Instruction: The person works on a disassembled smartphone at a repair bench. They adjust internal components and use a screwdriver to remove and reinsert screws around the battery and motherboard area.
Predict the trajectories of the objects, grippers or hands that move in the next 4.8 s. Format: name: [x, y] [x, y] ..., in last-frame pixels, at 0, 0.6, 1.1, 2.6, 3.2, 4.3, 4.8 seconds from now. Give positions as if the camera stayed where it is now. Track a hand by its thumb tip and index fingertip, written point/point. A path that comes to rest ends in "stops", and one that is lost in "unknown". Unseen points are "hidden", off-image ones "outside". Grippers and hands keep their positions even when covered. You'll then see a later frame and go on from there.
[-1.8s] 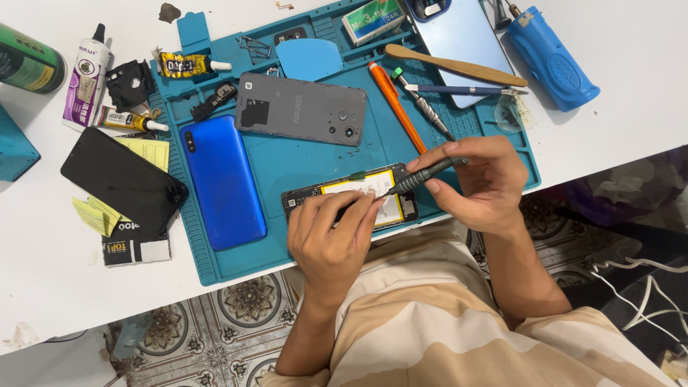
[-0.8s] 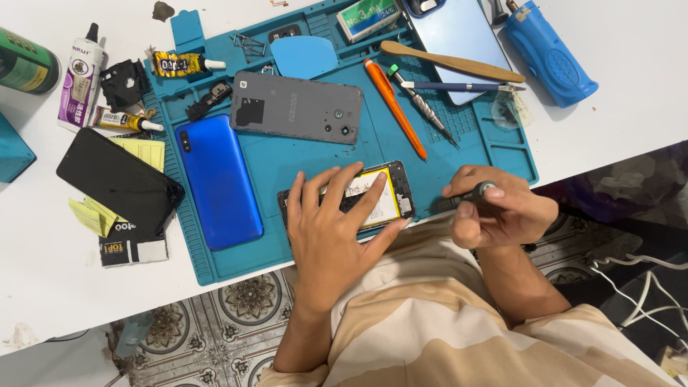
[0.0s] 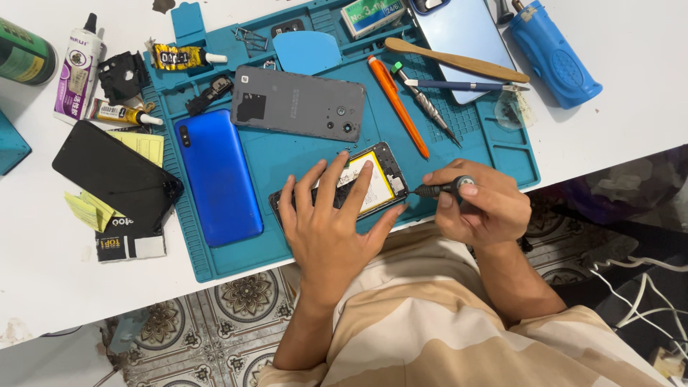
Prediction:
dark precision screwdriver: [442, 190] [428, 196] [431, 200] [435, 186] [437, 183] [435, 185] [432, 184]
right hand: [442, 189]/[466, 175] [412, 202]/[441, 195] [416, 209]/[442, 193] [416, 191]/[451, 171] [418, 188]/[446, 162] [428, 203]/[458, 177] [411, 190]/[449, 170]

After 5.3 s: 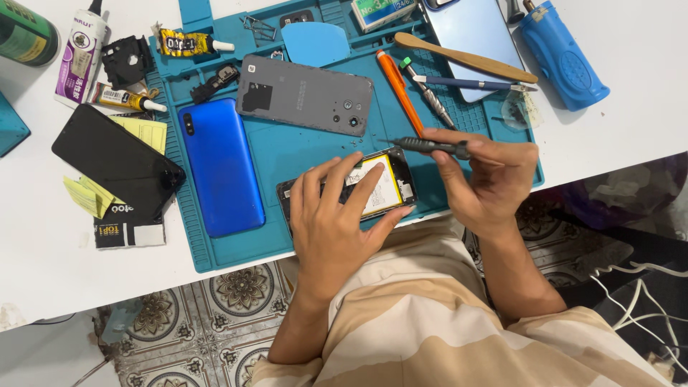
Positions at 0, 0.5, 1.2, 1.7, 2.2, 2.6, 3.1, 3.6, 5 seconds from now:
dark precision screwdriver: [428, 146] [428, 142] [431, 173] [432, 176] [431, 177] [430, 179] [420, 187] [329, 177] [322, 176]
left hand: [407, 211]/[376, 168] [364, 188]/[347, 174] [376, 192]/[370, 182] [379, 194]/[367, 191] [379, 195]/[368, 193] [381, 195]/[366, 193] [378, 198]/[367, 193] [309, 225]/[293, 220] [322, 205]/[315, 205]
right hand: [441, 157]/[480, 149] [437, 150]/[477, 125] [450, 170]/[482, 121] [449, 171]/[480, 127] [448, 171]/[477, 130] [448, 174]/[479, 153] [424, 190]/[457, 162] [330, 184]/[335, 162] [330, 177]/[334, 154]

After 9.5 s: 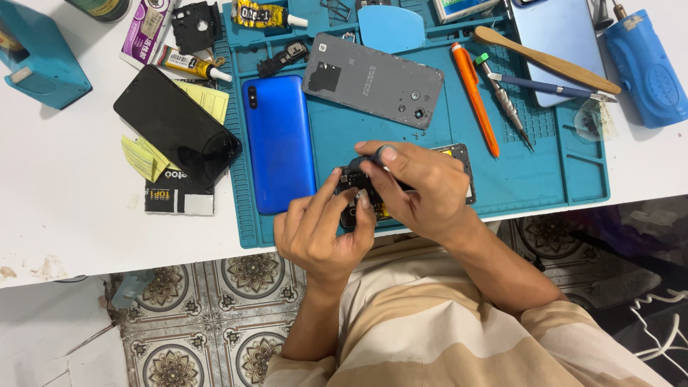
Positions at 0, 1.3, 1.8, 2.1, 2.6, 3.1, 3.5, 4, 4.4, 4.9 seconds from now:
dark precision screwdriver: [367, 162] [345, 181] [342, 184] [347, 176] [359, 168] [352, 175] [491, 98] [438, 119] [416, 176] [417, 173]
left hand: [362, 192]/[353, 189] [366, 194]/[354, 184] [365, 195]/[351, 189] [363, 191]/[349, 191] [373, 189]/[358, 191] [369, 190]/[355, 188] [363, 191]/[355, 191] [358, 193]/[353, 188] [381, 195]/[362, 187] [375, 193]/[359, 188]
right hand: [366, 163]/[386, 139] [349, 217]/[332, 179] [352, 208]/[347, 187] [351, 186]/[348, 169] [362, 177]/[363, 161] [356, 184]/[356, 170] [480, 106]/[535, 97] [439, 128]/[467, 102] [418, 186]/[457, 159] [418, 183]/[460, 156]

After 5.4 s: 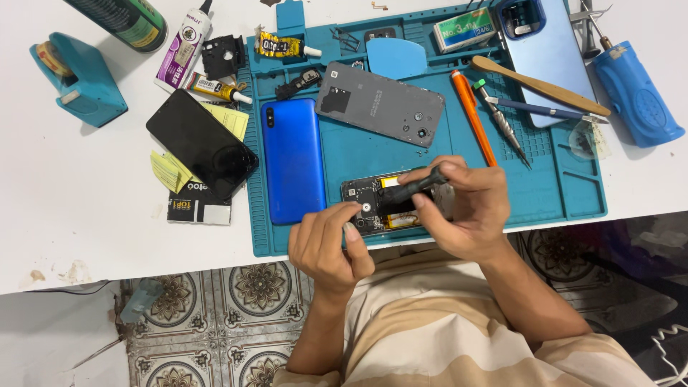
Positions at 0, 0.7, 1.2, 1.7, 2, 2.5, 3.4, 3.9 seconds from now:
dark precision screwdriver: [413, 188] [421, 184] [425, 188] [422, 190] [421, 192] [413, 180] [383, 190] [386, 181]
left hand: [352, 221]/[358, 205] [380, 209]/[376, 203] [385, 213]/[375, 210] [383, 210]/[375, 211] [389, 212]/[373, 209] [376, 213]/[369, 217] stops
right hand: [417, 197]/[448, 174] [425, 194]/[458, 161] [426, 197]/[464, 167] [425, 198]/[460, 171] [425, 200]/[460, 173] [412, 189]/[438, 171] [390, 203]/[394, 184] [380, 191]/[390, 171]

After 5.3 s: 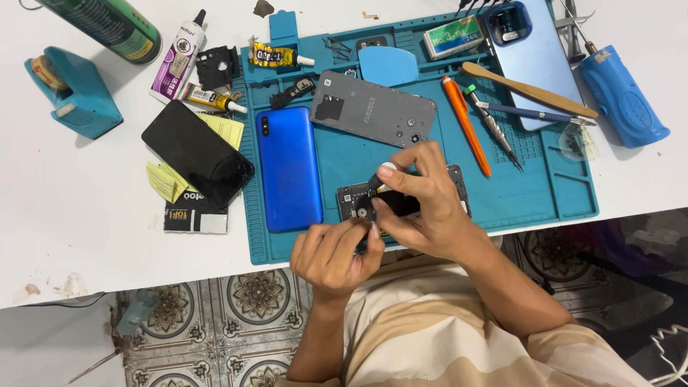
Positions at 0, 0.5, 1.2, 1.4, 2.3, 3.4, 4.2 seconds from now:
dark precision screwdriver: [377, 181] [385, 184] [451, 149] [450, 147] [421, 205] [423, 200] [422, 198]
left hand: [370, 220]/[365, 223] [371, 219]/[365, 226] [368, 221]/[363, 228] [368, 221]/[364, 227] [371, 217]/[361, 207] stops
right hand: [379, 198]/[383, 170] [383, 190]/[399, 174] [444, 155]/[475, 139] [441, 155]/[471, 140] [415, 217]/[463, 188] [418, 213]/[462, 182] [417, 210]/[463, 182]

